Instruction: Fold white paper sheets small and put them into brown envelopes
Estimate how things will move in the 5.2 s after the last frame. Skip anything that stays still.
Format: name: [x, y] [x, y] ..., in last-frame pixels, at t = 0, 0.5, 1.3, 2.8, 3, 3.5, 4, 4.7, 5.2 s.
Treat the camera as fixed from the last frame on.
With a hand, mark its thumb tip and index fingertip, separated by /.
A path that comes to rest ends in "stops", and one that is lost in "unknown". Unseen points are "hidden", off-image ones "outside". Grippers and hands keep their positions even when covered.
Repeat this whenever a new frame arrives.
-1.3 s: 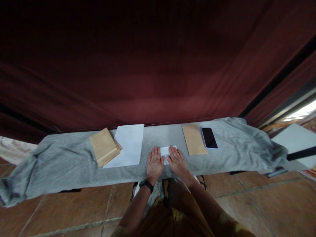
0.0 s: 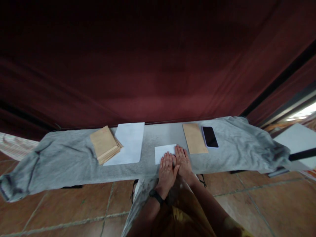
left hand: [177, 166]/[172, 155] [170, 166]/[165, 155] [162, 167]/[160, 156] [167, 160]/[168, 150] [165, 159]/[164, 149] [159, 159]/[157, 150] [172, 157]/[170, 149] [166, 157]/[166, 148] [165, 156]/[163, 147]
right hand: [175, 158]/[175, 148] [174, 158]/[172, 149] [173, 165]/[174, 154] [171, 157]/[168, 149] [170, 157]/[170, 148] [173, 156]/[175, 146] [175, 156]/[175, 148] [169, 155]/[167, 148] [171, 156]/[172, 147]

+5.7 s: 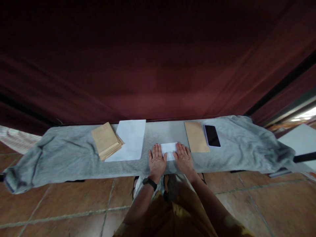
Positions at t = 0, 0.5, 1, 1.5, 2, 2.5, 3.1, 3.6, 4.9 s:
left hand: [165, 154]/[160, 145] [175, 163]/[174, 152] [174, 164]/[174, 153] [175, 164]/[174, 153] [175, 164]/[171, 152] [167, 163]/[164, 152] [160, 160]/[164, 157] [158, 147]/[157, 143] [166, 160]/[165, 150]
right hand: [175, 154]/[176, 145] [176, 155]/[176, 145] [174, 158]/[171, 149] [176, 159]/[174, 149] [176, 158]/[176, 148] [176, 158]/[177, 148] [178, 160]/[176, 151] [181, 147]/[179, 149] [171, 158]/[170, 149]

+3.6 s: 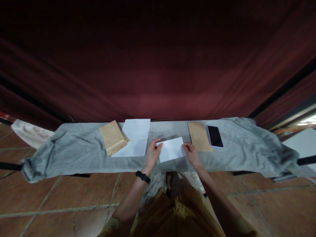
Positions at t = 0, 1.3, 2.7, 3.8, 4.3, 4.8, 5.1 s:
left hand: [162, 145]/[161, 141] [169, 158]/[168, 148] [182, 172]/[177, 156] [169, 160]/[164, 149] [172, 154]/[169, 145] [170, 154]/[169, 145] [168, 154]/[165, 145]
right hand: [184, 146]/[182, 148] [174, 156]/[173, 147] [180, 156]/[180, 146] [178, 158]/[179, 148] [179, 156]/[178, 147] [173, 154]/[173, 146] [177, 153]/[178, 145]

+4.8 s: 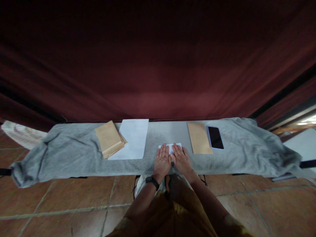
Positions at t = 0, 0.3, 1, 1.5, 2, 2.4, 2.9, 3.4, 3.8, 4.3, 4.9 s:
left hand: [169, 157]/[168, 147] [167, 156]/[164, 147] [176, 161]/[174, 151] [166, 162]/[169, 153] [160, 163]/[168, 154] [171, 165]/[173, 154] [171, 166]/[168, 154] [175, 156]/[172, 146] [167, 155]/[165, 145] [166, 154]/[166, 145] [163, 155]/[161, 146]
right hand: [173, 156]/[172, 147] [176, 156]/[177, 146] [179, 157]/[181, 147] [179, 156]/[181, 147] [179, 156]/[181, 147] [173, 160]/[173, 151] [176, 160]/[177, 151] [177, 160]/[176, 151] [172, 157]/[173, 148] [170, 154]/[170, 145] [173, 154]/[173, 145]

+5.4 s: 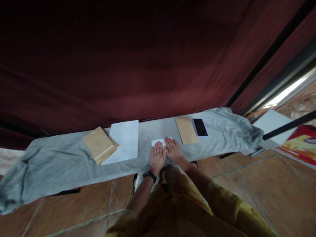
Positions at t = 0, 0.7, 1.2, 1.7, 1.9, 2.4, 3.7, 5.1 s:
left hand: [164, 151]/[162, 143] [159, 152]/[156, 144] [158, 152]/[155, 144] [171, 148]/[167, 141] [165, 148]/[162, 141] [158, 145]/[158, 140] [154, 149]/[151, 140] [162, 151]/[161, 142]
right hand: [166, 148]/[164, 140] [165, 148]/[165, 140] [168, 149]/[167, 141] [169, 156]/[166, 146] [168, 154]/[166, 146] [168, 154]/[168, 145] [173, 147]/[173, 141] [165, 150]/[164, 143]

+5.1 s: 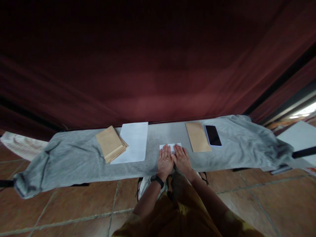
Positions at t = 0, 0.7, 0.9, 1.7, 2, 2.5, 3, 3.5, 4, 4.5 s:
left hand: [171, 157]/[170, 147] [183, 152]/[180, 144] [180, 152]/[177, 144] [167, 155]/[167, 147] [168, 155]/[167, 146] [168, 154]/[163, 146] [181, 155]/[176, 146] [171, 155]/[167, 146] [170, 156]/[168, 147] [169, 155]/[164, 147]
right hand: [174, 156]/[173, 148] [178, 159]/[177, 147] [179, 157]/[178, 147] [170, 154]/[169, 147] [174, 156]/[174, 147] [179, 157]/[180, 148] [182, 158]/[180, 149] [180, 157]/[180, 148] [174, 155]/[173, 147] [178, 156]/[179, 147]

